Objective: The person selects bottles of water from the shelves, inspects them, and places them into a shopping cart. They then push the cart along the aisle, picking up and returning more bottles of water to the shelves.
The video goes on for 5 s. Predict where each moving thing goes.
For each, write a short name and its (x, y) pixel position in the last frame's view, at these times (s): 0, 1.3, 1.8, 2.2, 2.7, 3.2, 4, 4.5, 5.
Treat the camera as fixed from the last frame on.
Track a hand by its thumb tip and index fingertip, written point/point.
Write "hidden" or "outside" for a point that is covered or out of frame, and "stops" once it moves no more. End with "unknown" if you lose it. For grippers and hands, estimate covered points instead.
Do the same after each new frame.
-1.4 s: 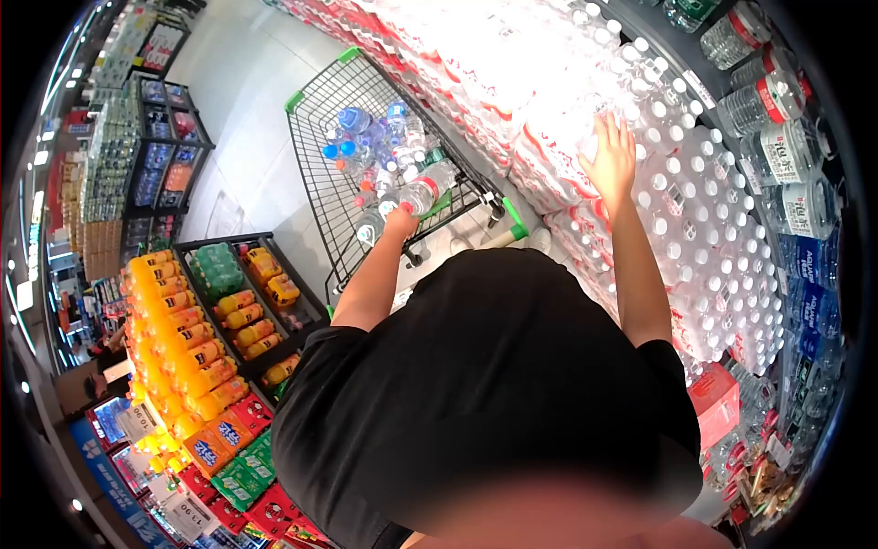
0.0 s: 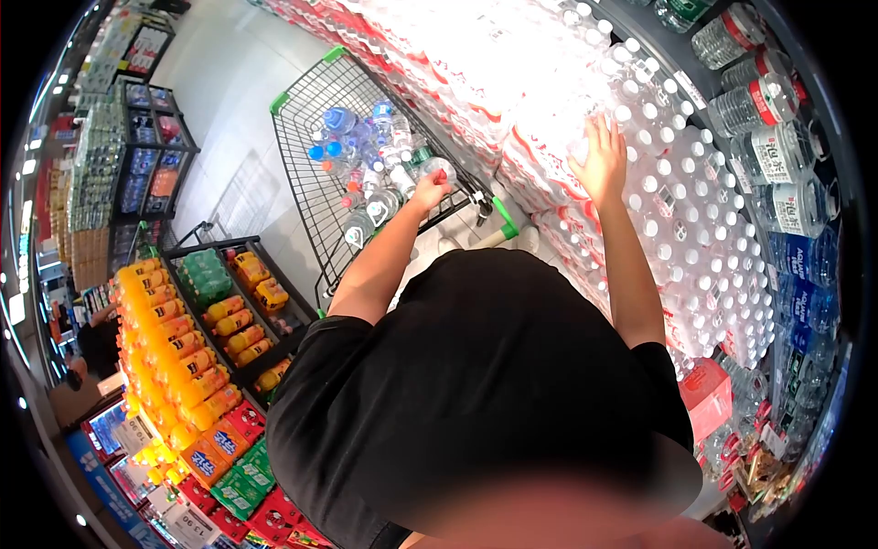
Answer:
large red-label water bottle with red cap: (436, 176) (431, 173) (417, 184) (414, 190) (408, 197) (687, 175) (685, 118) (713, 141) (758, 210)
left hand: (450, 187)/(448, 182) (434, 193)/(429, 185) (415, 201)/(406, 200) (405, 208)/(400, 209) (371, 145)/(382, 160) (810, 187)/(770, 182) (686, 23)/(661, 14) (750, 177)/(740, 107) (768, 253)/(790, 195)
right hand: (574, 152)/(590, 118) (576, 154)/(591, 119) (575, 154)/(591, 119) (575, 153)/(591, 119) (556, 153)/(573, 119) (595, 173)/(674, 140) (649, 169)/(703, 157) (665, 186)/(714, 155) (710, 224)/(748, 217)

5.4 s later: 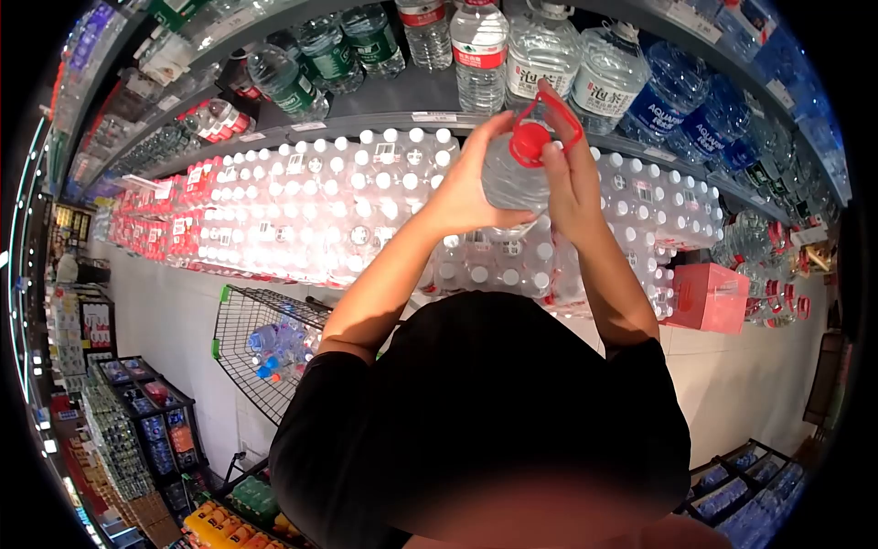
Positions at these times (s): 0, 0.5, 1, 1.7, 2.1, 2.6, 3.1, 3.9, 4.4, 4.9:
large red-label water bottle with red cap: (521, 172) (529, 167) (531, 171) (389, 65) (395, 51) (407, 53) (410, 55) (429, 56) stops
large red-label water bottle with red cap: (480, 58) (480, 58) (480, 58) (480, 58) (480, 58) (455, 55) (461, 60) (481, 61) stops
left hand: (533, 218)/(508, 116) (525, 221)/(499, 130) (509, 226)/(488, 156) (396, 89)/(369, 56) (409, 78)/(382, 49) (411, 70)/(389, 46) (413, 68)/(398, 45) (431, 75)/(420, 50) (392, 202)/(395, 202) (379, 298)/(376, 295)
right hand: (551, 144)/(551, 98) (578, 142)/(555, 130) (510, 216)/(542, 151) (371, 86)/(386, 32) (404, 70)/(414, 20) (422, 16)/outside (445, 36)/(451, 19) (470, 30)/(478, 3) (518, 247)/(519, 226) (448, 273)/(435, 257)

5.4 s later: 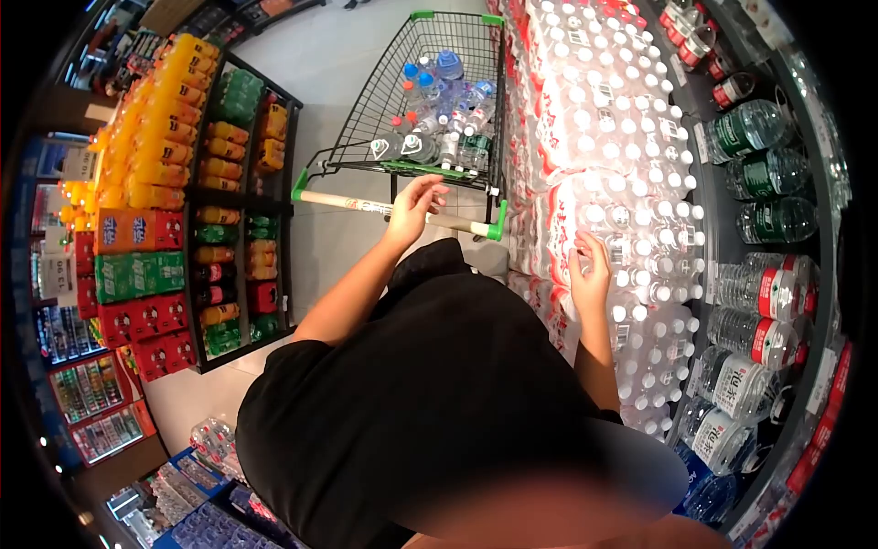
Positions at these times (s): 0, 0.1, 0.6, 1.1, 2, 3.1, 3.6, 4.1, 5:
large green-label water bottle with white cap: (418, 147) (418, 147) (418, 147) (419, 130) (406, 123) (406, 118) (463, 64) (710, 170) (717, 229)
left hand: (433, 191)/(440, 180) (419, 188)/(420, 166) (417, 148)/(412, 141) (416, 154)/(412, 144) (395, 145)/(394, 136) (400, 138)/(397, 126) (472, 31)/(452, 35) (737, 144)/(722, 122) (765, 180)/(767, 180)
right hand: (575, 251)/(581, 233) (573, 231)/(581, 212) (571, 196)/(600, 178) (578, 194)/(597, 174) (588, 193)/(601, 178) (592, 196)/(606, 185) (592, 180)/(608, 173) (659, 184)/(730, 204) (686, 266)/(712, 231)

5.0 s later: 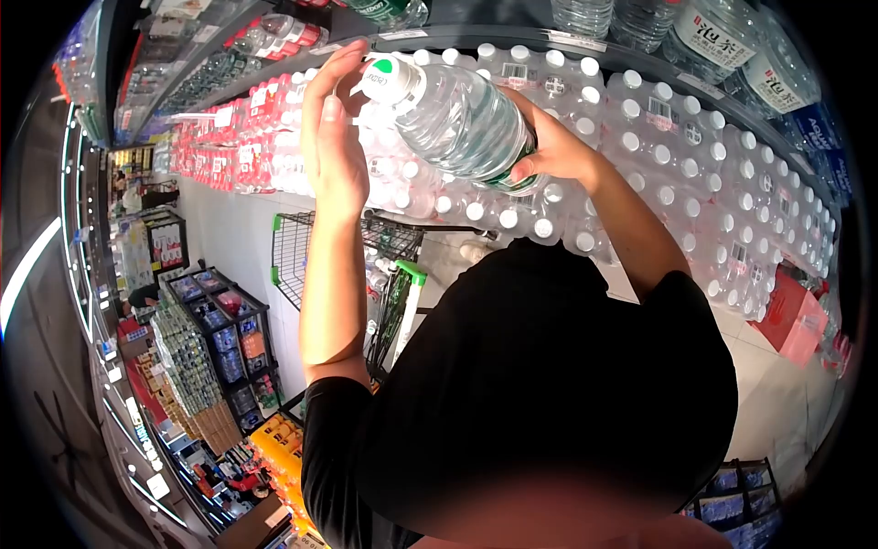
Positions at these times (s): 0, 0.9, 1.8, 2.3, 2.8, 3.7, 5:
large green-label water bottle with white cap: (460, 124) (521, 94) (509, 93) (470, 110) (469, 115) (448, 135) (477, 30)
left hand: (331, 98)/(351, 53) (451, 11)/outside (507, 135)/(399, 61) (491, 146)/(354, 83) (479, 164)/(389, 97) (474, 180)/(352, 95) (407, 214)/(360, 173)
right hand: (513, 185)/(482, 89) (554, 150)/(522, 68) (498, 162)/(555, 92) (492, 176)/(535, 117) (482, 189)/(521, 98) (440, 175)/(397, 84) (419, 47)/outside

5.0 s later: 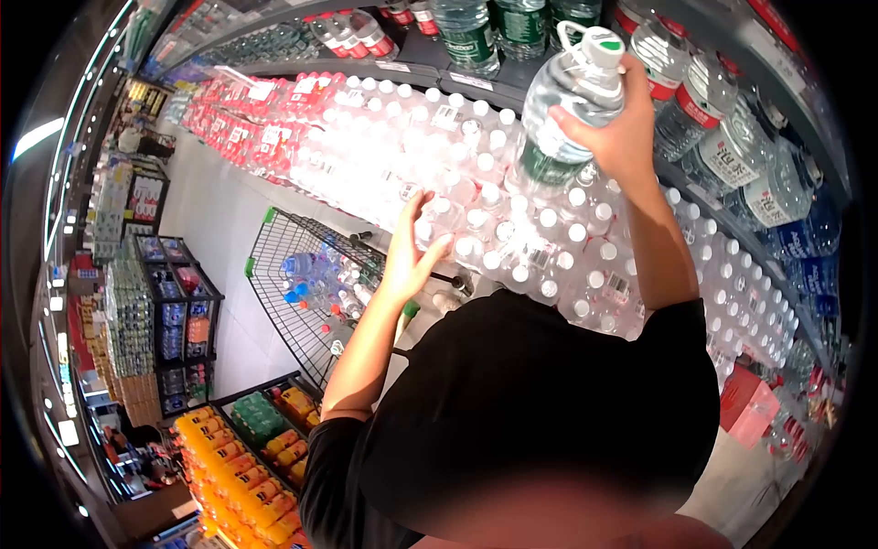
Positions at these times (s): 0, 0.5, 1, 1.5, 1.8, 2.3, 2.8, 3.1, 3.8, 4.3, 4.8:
large green-label water bottle with white cap: (571, 110) (537, 32) (523, 26) (503, 33) (508, 42) stops
large green-label water bottle with white cap: (342, 343) (342, 343) (342, 343) (342, 343) (342, 343) (337, 342) (335, 339) (292, 346) (349, 272) (512, 206) (524, 181)
left hand: (452, 241)/(420, 191) (378, 326)/(377, 325) (391, 326)/(392, 336) (355, 357)/(356, 357) (310, 361)/(321, 362) (350, 353)/(341, 346) (334, 345)/(334, 347) (273, 342)/(275, 350) (261, 363)/(250, 368) (500, 206)/(463, 213) (490, 128)/(500, 115)
right hand: (550, 110)/(599, 53) (497, 26)/outside outside (485, 59)/(515, 28) (397, 253)/(395, 221) (391, 309)/(390, 287) (401, 319)/(403, 299) (390, 316)/(387, 302) (384, 285)/(409, 216) (509, 267)/(530, 190) (522, 254)/(535, 176)

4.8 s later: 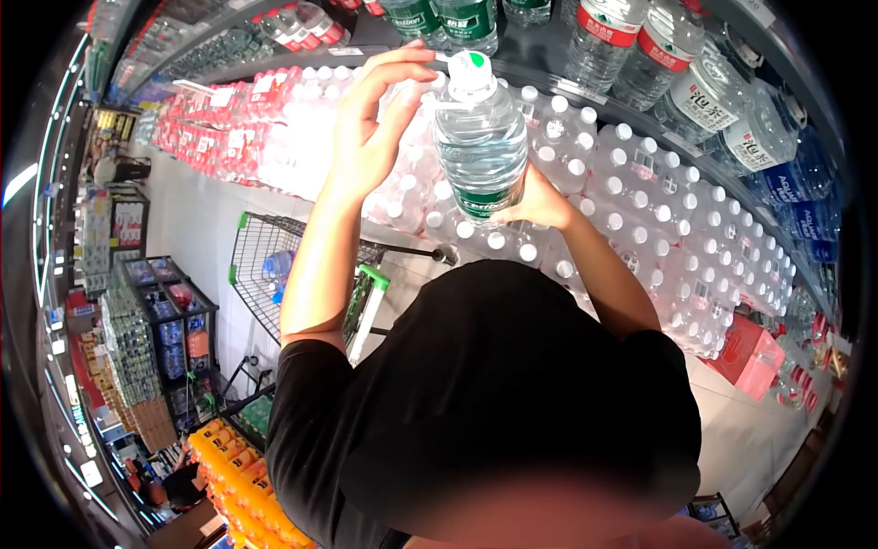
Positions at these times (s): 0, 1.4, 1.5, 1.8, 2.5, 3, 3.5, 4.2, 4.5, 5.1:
large green-label water bottle with white cap: (480, 144) (462, 163) (458, 164) (451, 163) (451, 161) (463, 159) (431, 171) (420, 176) (434, 170) (492, 163)
left hand: (422, 92)/(432, 77) (405, 155)/(407, 139) (389, 149)/(401, 136) (379, 138)/(389, 119) (356, 130)/(372, 112) (336, 125)/(356, 107) (436, 191)/(375, 131) (441, 205)/(392, 112) (464, 210)/(403, 118) (403, 196)/(395, 188)
right hand: (490, 220)/(495, 138) (476, 228)/(505, 166) (474, 229)/(503, 169) (475, 243)/(493, 181) (483, 223)/(488, 166) (483, 223)/(485, 172) (464, 235)/(486, 175) (451, 208)/(456, 115) (418, 201)/(406, 118) (478, 119)/(488, 95)

